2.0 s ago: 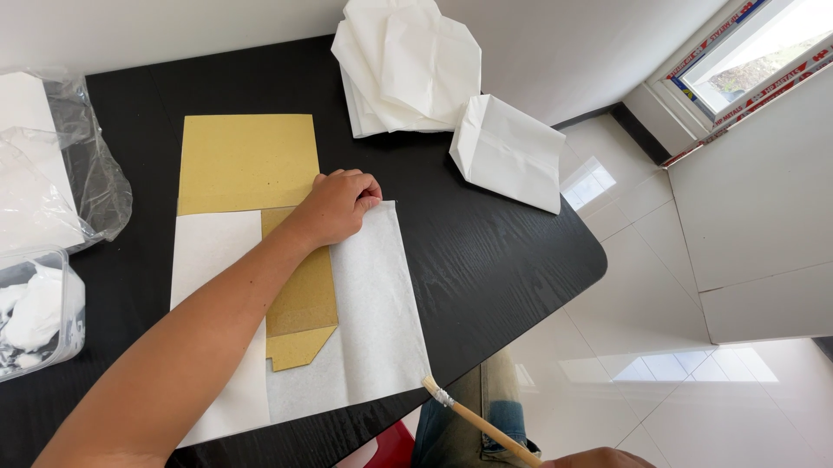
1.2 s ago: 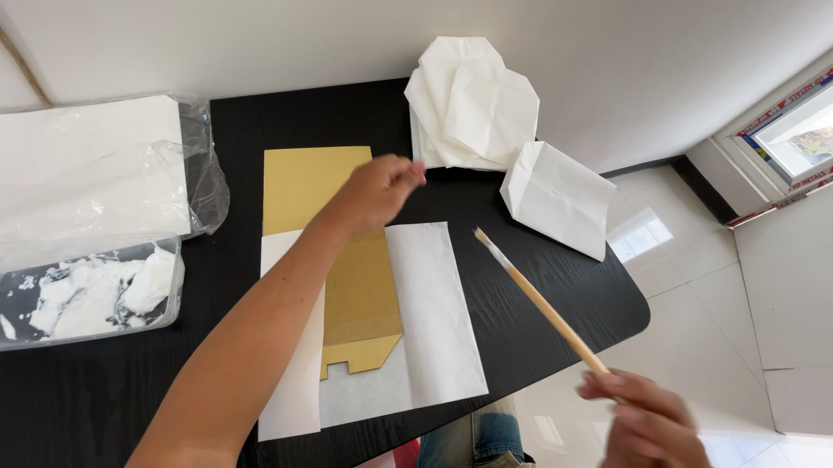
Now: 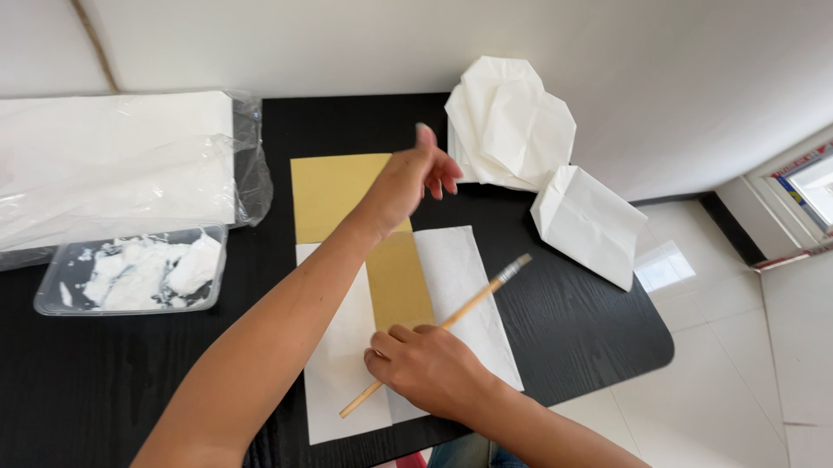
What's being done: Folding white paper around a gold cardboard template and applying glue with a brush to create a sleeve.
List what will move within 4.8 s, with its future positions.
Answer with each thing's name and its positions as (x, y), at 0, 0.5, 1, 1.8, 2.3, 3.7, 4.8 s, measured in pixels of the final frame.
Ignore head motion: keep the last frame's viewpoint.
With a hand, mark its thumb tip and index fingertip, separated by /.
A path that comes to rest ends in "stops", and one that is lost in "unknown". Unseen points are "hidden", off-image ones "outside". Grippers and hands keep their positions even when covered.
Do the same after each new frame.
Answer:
wooden glue brush: (442, 326) (352, 282) (241, 227) (218, 210) stops
white paper sleeve sheet: (406, 330) (406, 330) (406, 330) (406, 330) (396, 320) (376, 326) (371, 320)
left hand: (425, 134)/(455, 186) (317, 351)/(313, 307) (334, 365)/(327, 311) (333, 357)/(326, 309) (357, 329)/(348, 269) (357, 308)/(341, 261) (355, 296)/(360, 258)

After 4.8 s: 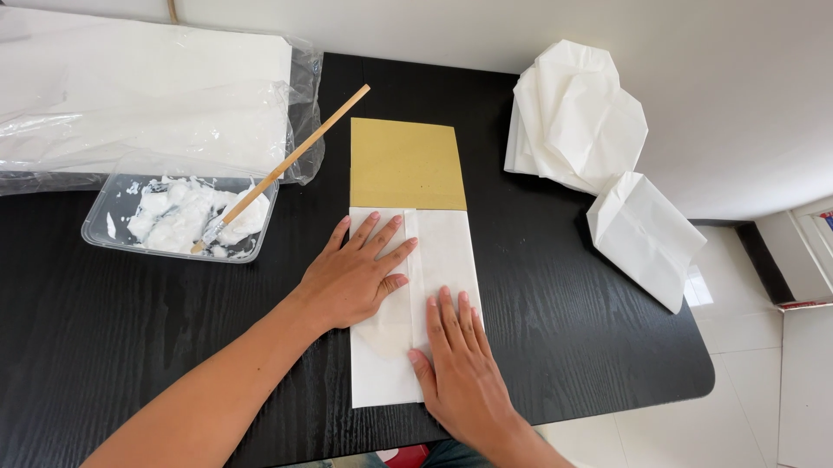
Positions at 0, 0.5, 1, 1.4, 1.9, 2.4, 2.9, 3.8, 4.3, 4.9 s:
white paper sleeve sheet: (414, 304) (413, 302) (415, 301) (418, 305) (418, 305) (416, 308) (420, 302) (412, 287) (408, 282) (409, 268)
gold cardboard template: (407, 186) (407, 186) (407, 186) (407, 186) (407, 186) (404, 173) (401, 164) (407, 167) stops
left hand: (406, 278)/(414, 240) (402, 272)/(413, 231) (412, 284)/(395, 219) (412, 290)/(383, 224) (412, 287)/(394, 225) (419, 302)/(413, 243) (421, 302)/(416, 234) (417, 357)/(412, 242) (400, 354)/(409, 251) (369, 319)/(373, 293)
right hand: (411, 353)/(429, 298) (447, 367)/(454, 312) (429, 333)/(418, 287) (409, 269)/(406, 237) (415, 242)/(412, 214) (426, 202)/(415, 185) (426, 196)/(421, 173) (447, 202)/(440, 176) (437, 204)/(436, 178) (475, 241)/(460, 215)

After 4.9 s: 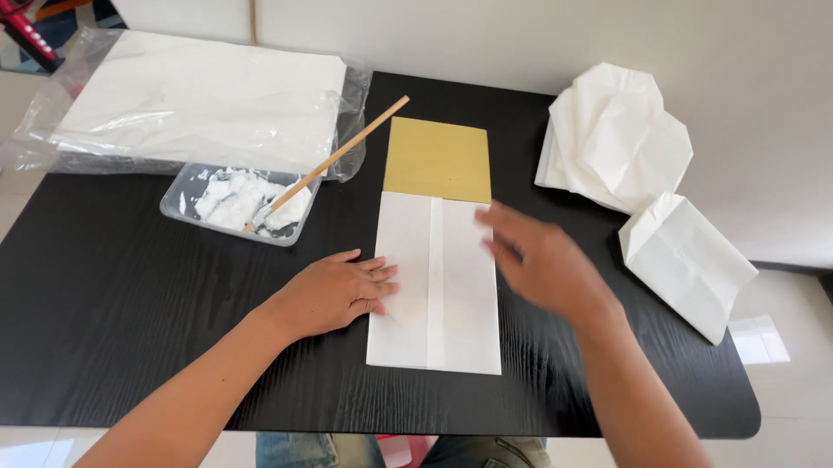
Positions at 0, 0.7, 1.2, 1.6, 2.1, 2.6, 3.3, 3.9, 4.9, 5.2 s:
white paper sleeve sheet: (435, 279) (437, 292) (437, 289) (439, 294) (442, 286) (437, 284) (433, 277) (429, 273) (421, 268) (421, 264)
left hand: (388, 316)/(395, 295) (362, 390)/(397, 278) (411, 393)/(408, 290) (413, 361)/(430, 307) (406, 339)/(432, 300) (416, 312)/(437, 277) (413, 286)/(419, 277) (427, 277)/(427, 273) (394, 269)/(391, 243) (398, 259)/(384, 237)
right hand: (491, 248)/(478, 223) (482, 399)/(478, 307) (457, 378)/(450, 325) (472, 363)/(442, 318) (486, 345)/(457, 302) (467, 308)/(457, 263) (466, 300)/(451, 268) (452, 281)/(445, 280) (458, 277)/(455, 258) (456, 269)/(461, 250)

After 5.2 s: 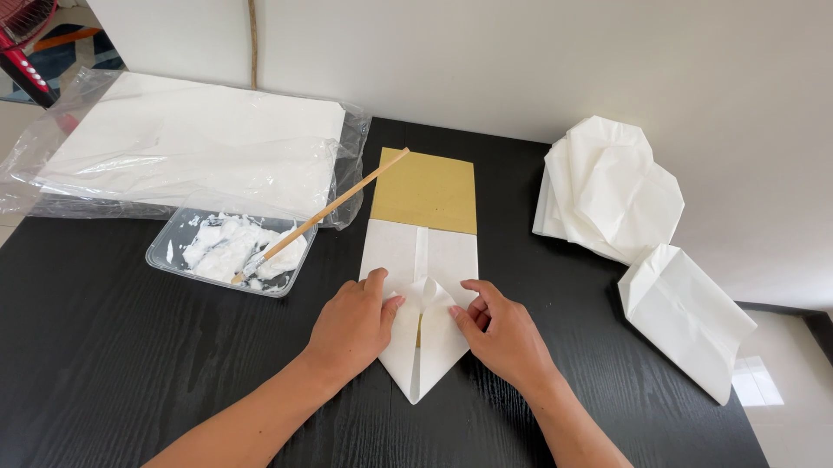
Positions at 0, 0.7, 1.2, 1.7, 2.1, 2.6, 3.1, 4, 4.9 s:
white paper sleeve sheet: (420, 304) (420, 302) (420, 313) (418, 321) (418, 322) (416, 324) (426, 329) (430, 341) (421, 314)
gold cardboard template: (424, 198) (424, 198) (419, 198) (430, 205) (434, 211) (432, 213) (433, 219) (441, 221) (441, 207)
left hand: (397, 299)/(382, 274) (411, 299)/(412, 268) (422, 305)/(423, 299) (432, 323)/(424, 313) (421, 312)/(417, 315) (414, 300)/(408, 302) (414, 326)/(409, 294) (406, 362)/(415, 326) (390, 333)/(409, 323)
right hand: (457, 312)/(462, 290) (441, 305)/(442, 280) (436, 310)/(430, 316) (438, 315)/(436, 334) (438, 313)/(440, 336) (433, 307)/(432, 315) (434, 301)/(447, 292) (452, 368)/(440, 345) (437, 332)/(439, 319)

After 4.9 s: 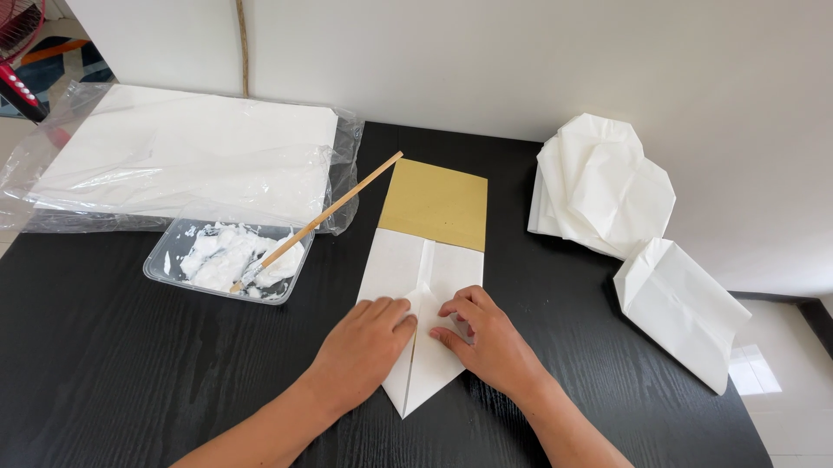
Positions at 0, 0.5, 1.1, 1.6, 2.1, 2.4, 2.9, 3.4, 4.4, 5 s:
left hand: (389, 335)/(408, 324) (401, 333)/(421, 305) (403, 318)/(424, 296) (406, 321)/(413, 292) (404, 316)/(418, 290) (405, 315)/(422, 289) (406, 314)/(422, 286) (406, 316)/(412, 283) (415, 341)/(415, 295) (414, 400)/(413, 295)
right hand: (436, 332)/(438, 319) (437, 319)/(437, 289) (439, 317)/(435, 294) (441, 318)/(427, 289) (436, 320)/(436, 283) (440, 323)/(433, 289) (438, 319)/(429, 288) (431, 319)/(426, 288) (426, 332)/(431, 310) (405, 382)/(427, 317)

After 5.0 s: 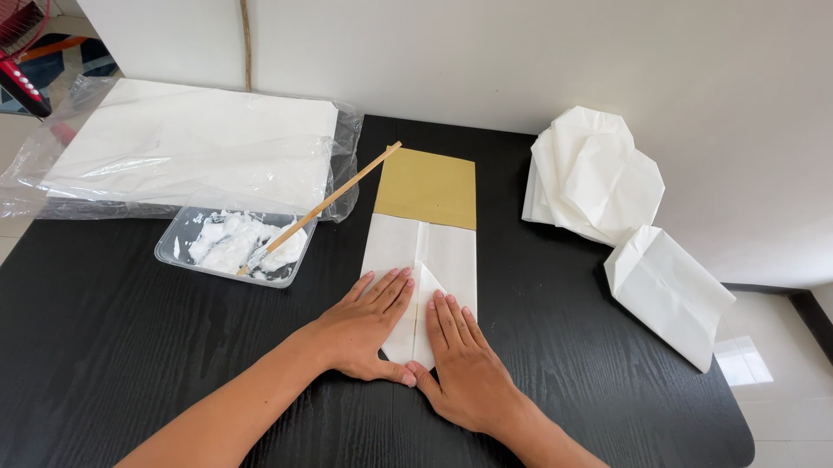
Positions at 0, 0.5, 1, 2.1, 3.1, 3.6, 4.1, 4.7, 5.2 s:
wooden glue brush: (320, 208) (320, 208) (322, 202) (298, 197) (552, 240) (535, 244) (697, 184) (514, 269) (507, 268)
left hand: (417, 381)/(415, 282) (421, 381)/(411, 282) (405, 318)/(409, 281) (410, 325)/(401, 306) (410, 302)/(403, 282) (419, 303)/(402, 288) (411, 281)/(404, 287) stops
right hand: (408, 364)/(429, 303) (428, 337)/(433, 287) (369, 167)/(370, 170) (316, 194)/(314, 193) (609, 215)/(604, 219) (598, 228)/(597, 231) (653, 216)/(639, 223) (460, 278)/(454, 274) (461, 282)/(458, 282)

